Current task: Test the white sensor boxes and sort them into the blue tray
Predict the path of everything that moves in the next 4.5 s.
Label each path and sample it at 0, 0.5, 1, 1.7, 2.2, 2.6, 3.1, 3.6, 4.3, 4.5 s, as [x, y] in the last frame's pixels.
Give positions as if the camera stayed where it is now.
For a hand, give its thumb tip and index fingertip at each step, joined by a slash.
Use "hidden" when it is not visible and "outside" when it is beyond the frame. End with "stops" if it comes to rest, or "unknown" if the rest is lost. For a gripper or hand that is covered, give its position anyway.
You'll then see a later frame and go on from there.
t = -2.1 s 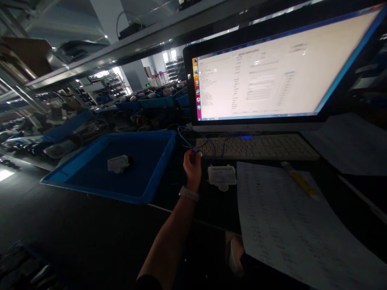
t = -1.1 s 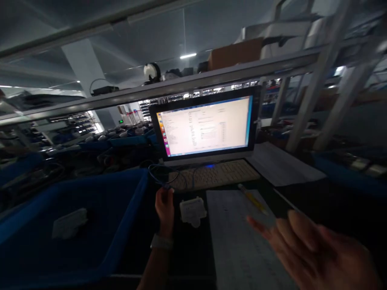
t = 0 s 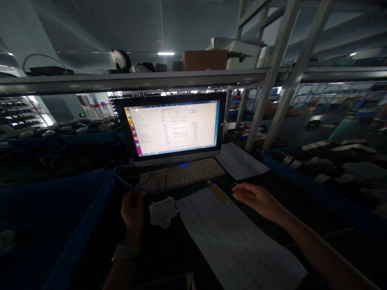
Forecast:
printed paper sheet: [233, 240] [233, 240] [233, 240] [232, 242] [231, 242] [229, 238] [213, 226] [214, 230] stops
yellow utility knife: [218, 192] [218, 192] [227, 185] [242, 184] stops
right hand: [234, 193]/[233, 193] [239, 197]/[237, 191] [233, 192]/[230, 183] [226, 210]/[225, 195] [226, 210]/[227, 197] [227, 210]/[224, 192] [217, 195]/[216, 181] [245, 187]/[245, 181] [246, 191]/[250, 187] [256, 195]/[250, 188]

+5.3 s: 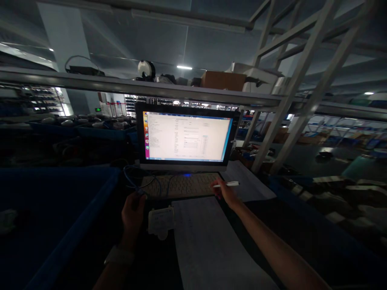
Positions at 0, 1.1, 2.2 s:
white pen: [226, 184] [231, 192] [222, 193]
right hand: [218, 178]/[214, 188] [221, 184]/[218, 195] [212, 193]/[217, 199]

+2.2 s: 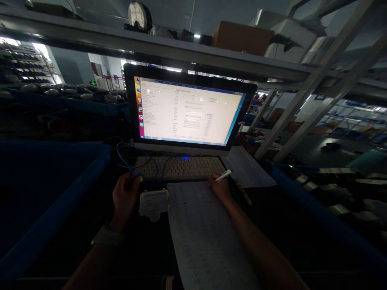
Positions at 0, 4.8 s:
white pen: [221, 177] [232, 187]
blue cable with plug: [131, 169] [126, 162]
left hand: [139, 178]/[134, 174] [147, 218]/[141, 195]
right hand: [209, 177]/[215, 183] [226, 180]/[223, 182]

